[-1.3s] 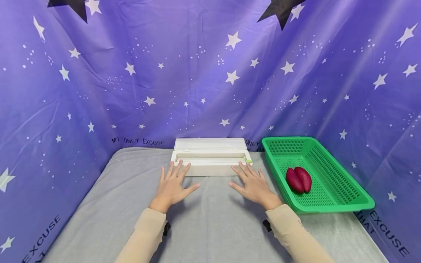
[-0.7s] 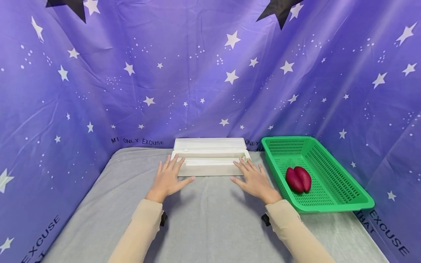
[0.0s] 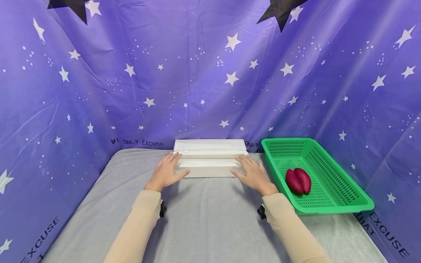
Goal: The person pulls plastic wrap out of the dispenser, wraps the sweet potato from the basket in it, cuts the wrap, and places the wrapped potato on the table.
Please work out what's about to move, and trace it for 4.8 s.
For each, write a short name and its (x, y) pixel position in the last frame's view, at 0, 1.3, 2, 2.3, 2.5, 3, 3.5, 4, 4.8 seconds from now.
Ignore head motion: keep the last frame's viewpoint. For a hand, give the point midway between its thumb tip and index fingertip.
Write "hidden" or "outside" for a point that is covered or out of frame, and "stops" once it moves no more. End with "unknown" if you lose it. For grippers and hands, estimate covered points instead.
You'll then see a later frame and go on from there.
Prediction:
left hand: (187, 163) (185, 163) (183, 162) (183, 162) (183, 160) (183, 160) (183, 159) (182, 160) (183, 155)

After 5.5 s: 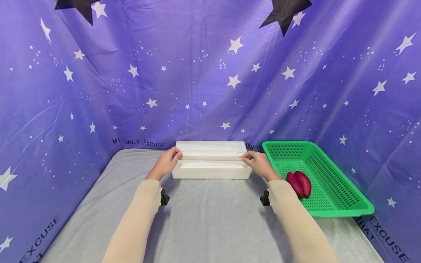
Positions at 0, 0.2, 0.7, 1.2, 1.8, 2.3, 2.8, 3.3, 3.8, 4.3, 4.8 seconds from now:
clear plastic wrap: (212, 160) (212, 159) (212, 157) (212, 155) (212, 152) (212, 150) (212, 148) (212, 146) stops
left hand: (183, 155) (183, 153) (183, 149) (182, 146) (181, 142) (180, 140) (178, 136) (176, 131) (175, 127) stops
right hand: (245, 159) (246, 158) (247, 155) (248, 150) (250, 146) (251, 144) (253, 140) (257, 137) (259, 132) (260, 128) (262, 131)

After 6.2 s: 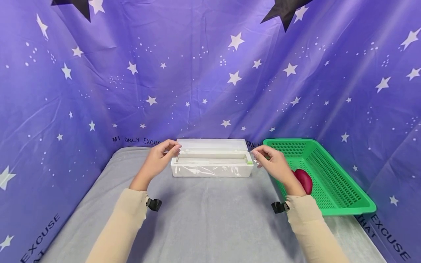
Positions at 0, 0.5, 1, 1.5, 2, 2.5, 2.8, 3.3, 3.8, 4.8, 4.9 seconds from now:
clear plastic wrap: (214, 161) (215, 171) (213, 178) (213, 184) (213, 189) (213, 195) (213, 199) stops
left hand: (182, 147) (182, 160) (180, 168) (179, 182) (180, 192) (181, 209) (179, 212) (183, 204) (187, 189) (201, 184) (203, 184)
right hand: (256, 154) (252, 167) (251, 179) (249, 192) (251, 203) (250, 218) (251, 223) (249, 215) (250, 201) (275, 171) (281, 167)

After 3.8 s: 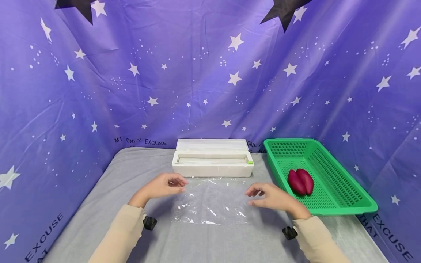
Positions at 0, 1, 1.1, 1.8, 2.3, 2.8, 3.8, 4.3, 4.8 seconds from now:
left hand: (188, 189) (202, 183) (204, 183) (212, 182) (220, 181) (229, 184) (240, 185) (243, 185) (245, 183)
right hand: (251, 201) (275, 171) (281, 167) (301, 161) (308, 164) (313, 168) (313, 179) (314, 176) unknown

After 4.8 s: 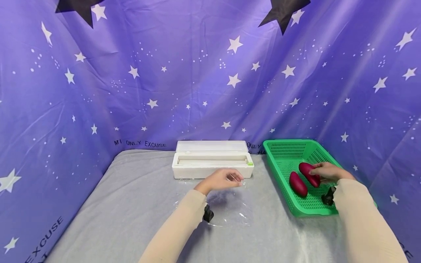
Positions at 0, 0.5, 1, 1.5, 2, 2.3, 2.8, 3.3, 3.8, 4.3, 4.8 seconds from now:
purple sweet potato: (305, 174) (302, 170) (295, 170) (284, 170) (270, 176) (263, 177) (251, 174) (240, 171) (231, 177) (222, 185) (217, 196)
left hand: (245, 184) (248, 182) (252, 177) (260, 173) (263, 171) (261, 173) (249, 171) (237, 170) (226, 177) (218, 184) (212, 197)

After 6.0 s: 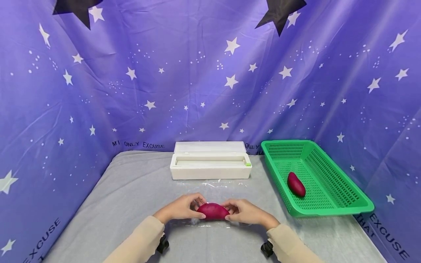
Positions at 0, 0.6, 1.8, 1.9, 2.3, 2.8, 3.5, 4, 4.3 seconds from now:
clear plastic wrap: (213, 198) (213, 198) (213, 200) (213, 200) (214, 198) (213, 198) (213, 193) (213, 189) (214, 187)
purple sweet potato: (213, 212) (214, 214) (214, 214) (214, 214) (214, 214) (214, 213) (214, 206) (214, 199) (215, 196)
left hand: (208, 212) (200, 211) (196, 222) (196, 220) (198, 216) (200, 214) (199, 204) (200, 198) (200, 194)
right hand: (226, 215) (233, 215) (237, 225) (237, 224) (236, 220) (233, 216) (233, 206) (233, 200) (233, 199)

